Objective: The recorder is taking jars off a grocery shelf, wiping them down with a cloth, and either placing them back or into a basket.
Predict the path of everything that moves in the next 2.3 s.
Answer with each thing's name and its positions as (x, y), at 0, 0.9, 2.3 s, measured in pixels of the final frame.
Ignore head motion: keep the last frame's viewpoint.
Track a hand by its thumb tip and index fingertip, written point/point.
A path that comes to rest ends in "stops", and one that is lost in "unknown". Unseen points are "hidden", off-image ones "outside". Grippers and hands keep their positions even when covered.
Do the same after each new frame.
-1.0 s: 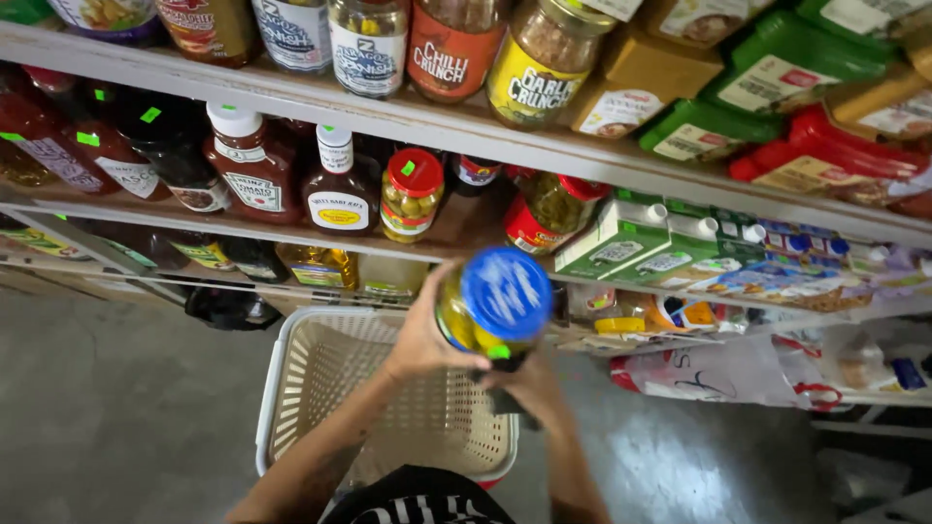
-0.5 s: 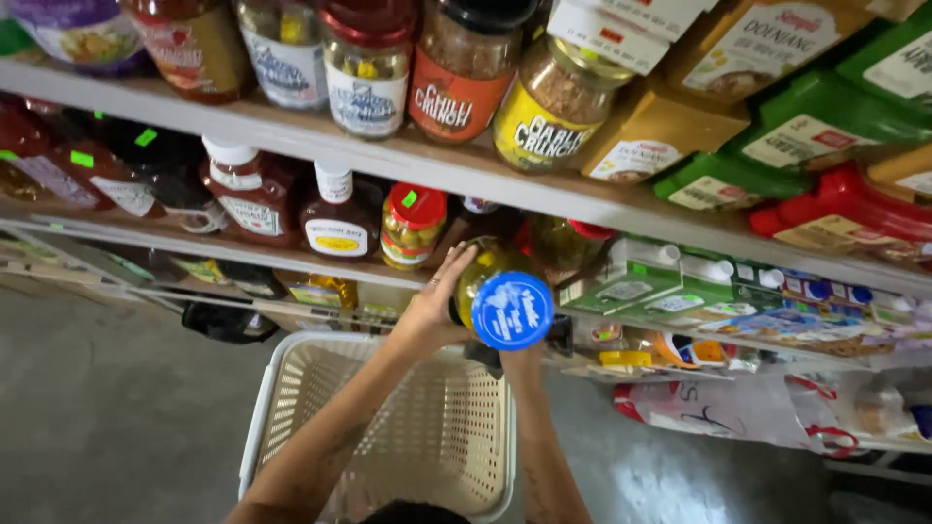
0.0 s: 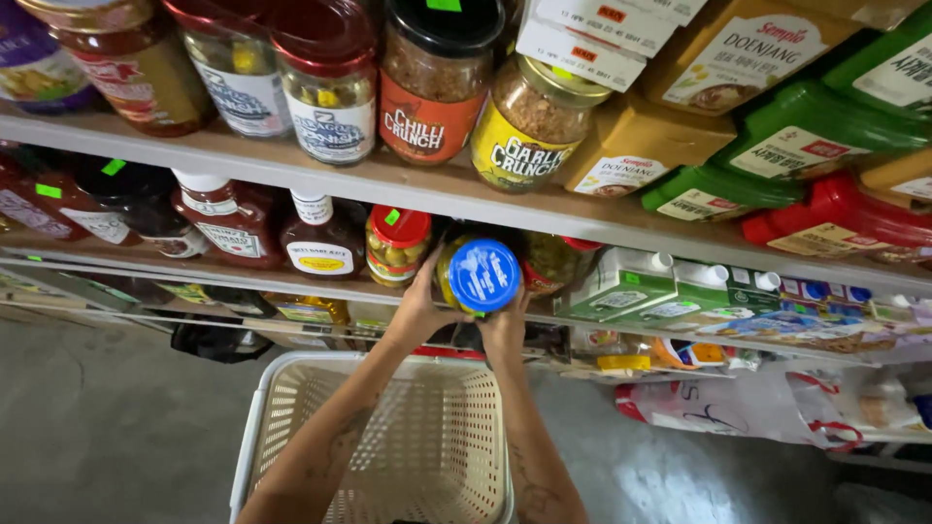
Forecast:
pickle jar with blue lid: (478, 275) (487, 248) (489, 248)
dark grey cloth: (467, 335) (479, 320) (495, 318)
left hand: (471, 322)/(438, 245) (467, 290)/(440, 263) (452, 267)/(443, 254)
right hand: (468, 313)/(508, 274) (481, 294)/(516, 275) (510, 278)/(520, 268)

